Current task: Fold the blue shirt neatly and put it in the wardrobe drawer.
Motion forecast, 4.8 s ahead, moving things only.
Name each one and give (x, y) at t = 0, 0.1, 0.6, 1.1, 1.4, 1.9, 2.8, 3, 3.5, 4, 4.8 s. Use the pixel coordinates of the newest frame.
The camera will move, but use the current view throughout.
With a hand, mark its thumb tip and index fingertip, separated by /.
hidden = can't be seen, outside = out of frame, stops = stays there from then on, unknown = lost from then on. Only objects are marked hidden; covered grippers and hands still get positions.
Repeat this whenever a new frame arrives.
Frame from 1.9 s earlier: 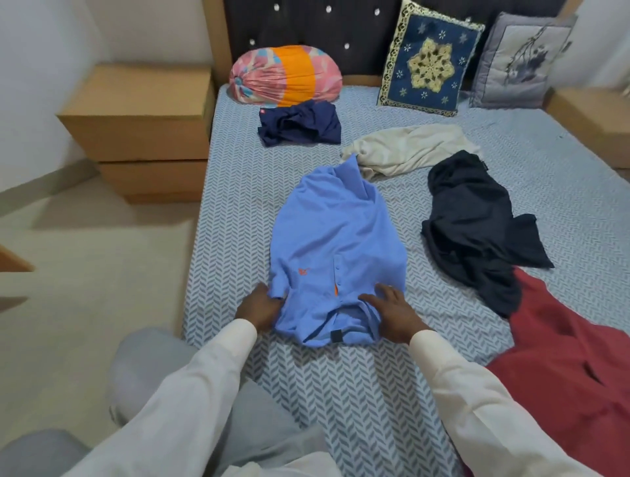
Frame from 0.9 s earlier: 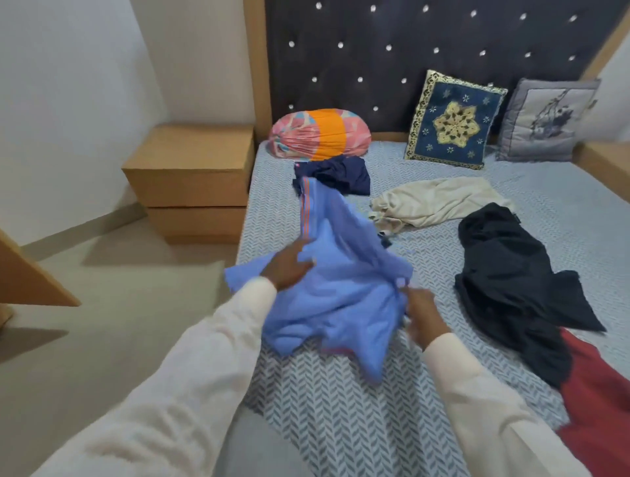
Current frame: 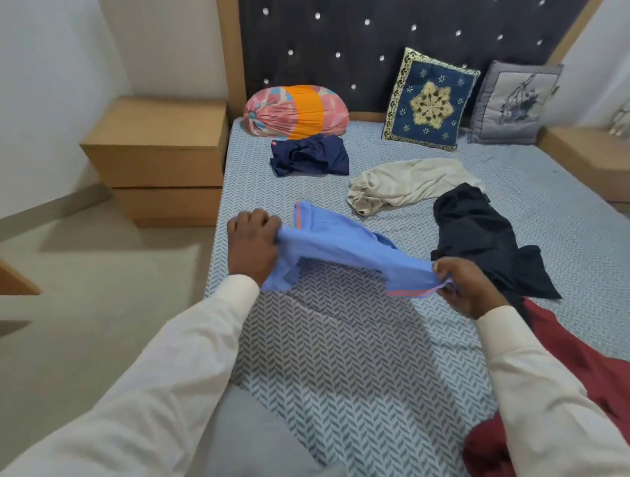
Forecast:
light blue polo shirt: (340, 246) (338, 268) (337, 284) (334, 262) (331, 274) (326, 274) (306, 273) (323, 290) (329, 292) (321, 279) (301, 227)
left hand: (266, 241)/(270, 234) (240, 266)/(244, 261) (288, 340)/(279, 321) (227, 256)/(228, 248) (209, 288)/(216, 281) (194, 308)/(193, 297) (183, 290)/(192, 281) (201, 312)/(207, 308) (185, 330)/(198, 323) (204, 310)/(200, 318) (218, 181)/(225, 179)
right hand: (436, 279)/(437, 275) (437, 279)/(438, 290) (343, 367)/(336, 334) (278, 300)/(284, 279) (251, 300)/(249, 300) (232, 299)/(241, 306) (387, 303)/(384, 292) (396, 329)/(394, 324) (368, 343)/(363, 345) (373, 296)/(373, 302) (359, 200)/(358, 195)

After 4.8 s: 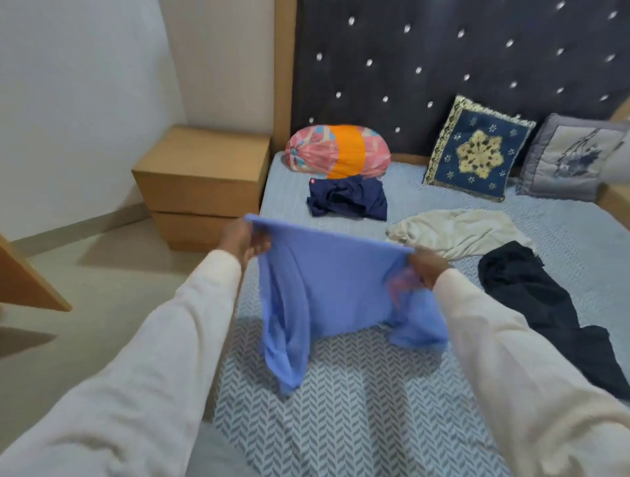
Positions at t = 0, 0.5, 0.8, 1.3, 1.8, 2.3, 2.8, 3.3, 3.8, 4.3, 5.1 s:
light blue polo shirt: (337, 283) (395, 130) (355, 244) (337, 301) (337, 359) (341, 382) (348, 363) (351, 366) (357, 363) (355, 355) (355, 358)
left hand: (256, 227)/(264, 227) (247, 147)/(252, 151) (254, 276)/(257, 276) (211, 349)/(221, 340) (214, 431)/(220, 416) (259, 444)/(261, 423) (318, 449)/(317, 395) (323, 429)/(312, 389) (343, 383)/(335, 327) (342, 383)/(342, 309) (341, 383)/(341, 315)
right hand: (403, 259)/(401, 252) (466, 182)/(468, 156) (441, 291)/(438, 273) (415, 364)/(399, 348) (454, 434)/(445, 421) (469, 449)/(466, 442) (491, 455)/(498, 466) (488, 423)/(492, 442) (486, 371)/(482, 365) (447, 309)/(442, 319) (498, 372)/(494, 378)

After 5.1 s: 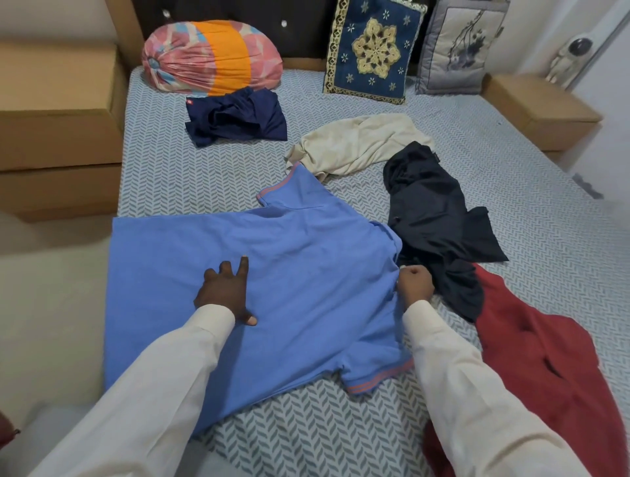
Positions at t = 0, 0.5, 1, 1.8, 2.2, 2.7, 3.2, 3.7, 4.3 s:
light blue polo shirt: (268, 295) (262, 303) (265, 302) (260, 325) (263, 324) (256, 283) (257, 271) stops
left hand: (256, 323)/(244, 255) (244, 336)/(236, 314) (195, 452)/(181, 419) (123, 454)/(128, 434) (115, 455)/(116, 439) (101, 342)/(101, 342) (240, 340)/(234, 304) (259, 348)/(247, 301) (260, 348)/(243, 300)
right hand: (401, 270)/(399, 276) (384, 312)/(391, 323) (395, 345)/(397, 340) (345, 382)/(342, 377) (342, 372)/(344, 371) (320, 284)/(319, 287) (322, 336)/(330, 311) (389, 202)/(401, 196) (394, 285)/(403, 274)

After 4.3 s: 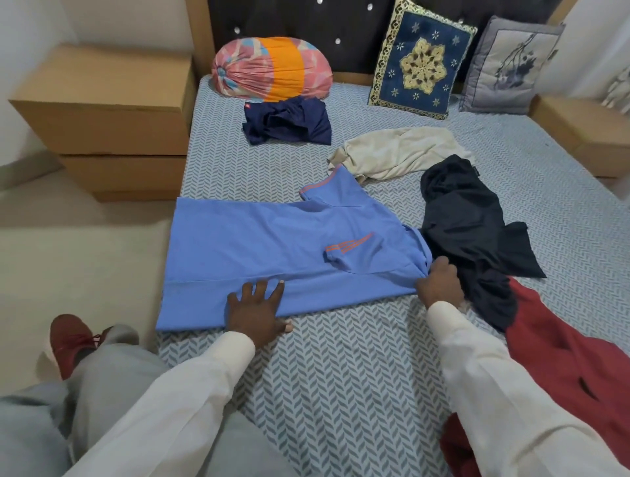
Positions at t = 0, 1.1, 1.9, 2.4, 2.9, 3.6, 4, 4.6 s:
light blue polo shirt: (297, 256) (282, 256) (295, 263) (295, 265) (292, 267) stops
left hand: (291, 322)/(280, 277) (186, 204)/(194, 190) (152, 288)/(165, 280) (248, 255)/(231, 232) (246, 254)/(226, 235) stops
right hand: (423, 283)/(432, 273) (317, 207)/(313, 202) (328, 245)/(330, 246) (305, 251)/(309, 229) (363, 233)/(392, 224) (353, 217)/(368, 214) (394, 231)/(394, 228) (394, 224)/(392, 221)

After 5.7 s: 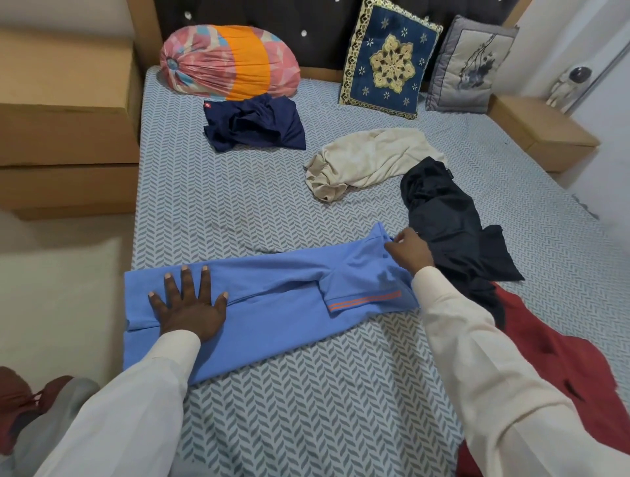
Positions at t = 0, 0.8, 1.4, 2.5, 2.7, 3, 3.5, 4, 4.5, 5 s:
light blue polo shirt: (276, 303) (279, 305) (276, 303) (282, 303) (283, 301) (292, 301) (285, 302) (289, 296) stops
left hand: (226, 292)/(204, 268) (192, 286)/(184, 279) (205, 278)/(200, 263) (232, 312)/(214, 282) (229, 315)/(212, 281) (173, 339)/(141, 314) (130, 339)/(129, 318) (184, 320)/(177, 287) (149, 328)/(96, 314) (143, 360)/(130, 361)
right hand: (391, 247)/(398, 245) (367, 237)/(366, 239) (370, 236)/(378, 222) (400, 288)/(407, 285) (399, 288)/(400, 280) (315, 289)/(319, 266) (305, 298)/(308, 292) (308, 288)/(303, 266) (242, 289)/(248, 280) (121, 305)/(139, 254)

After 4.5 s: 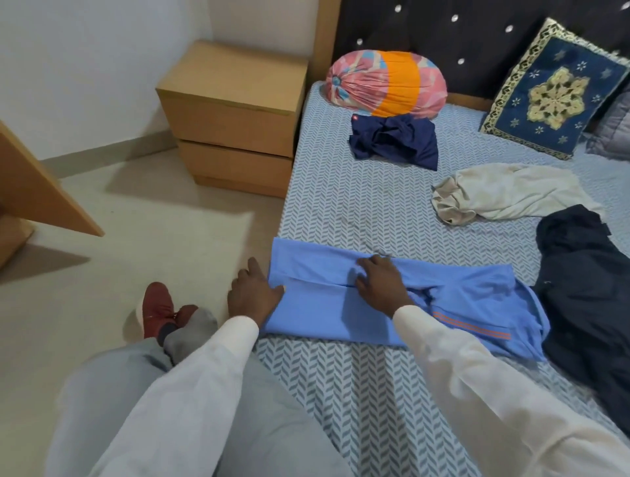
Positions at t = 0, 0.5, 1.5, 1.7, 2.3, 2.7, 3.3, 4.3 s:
light blue polo shirt: (402, 298) (405, 299) (422, 290) (423, 296) (421, 298) (361, 288) (373, 292) (379, 308)
left hand: (283, 285)/(251, 262) (276, 308)/(266, 305) (312, 328)/(318, 319) (310, 322)/(296, 300) (309, 317)/(304, 319) (220, 289)/(208, 294) (340, 333)/(324, 296) (316, 327)/(321, 295)
right hand: (359, 279)/(363, 274) (268, 262)/(288, 227) (329, 260)/(319, 247) (310, 285)/(310, 278) (305, 277)/(306, 280) (232, 246)/(228, 248) (393, 282)/(399, 253) (424, 326)/(431, 286)

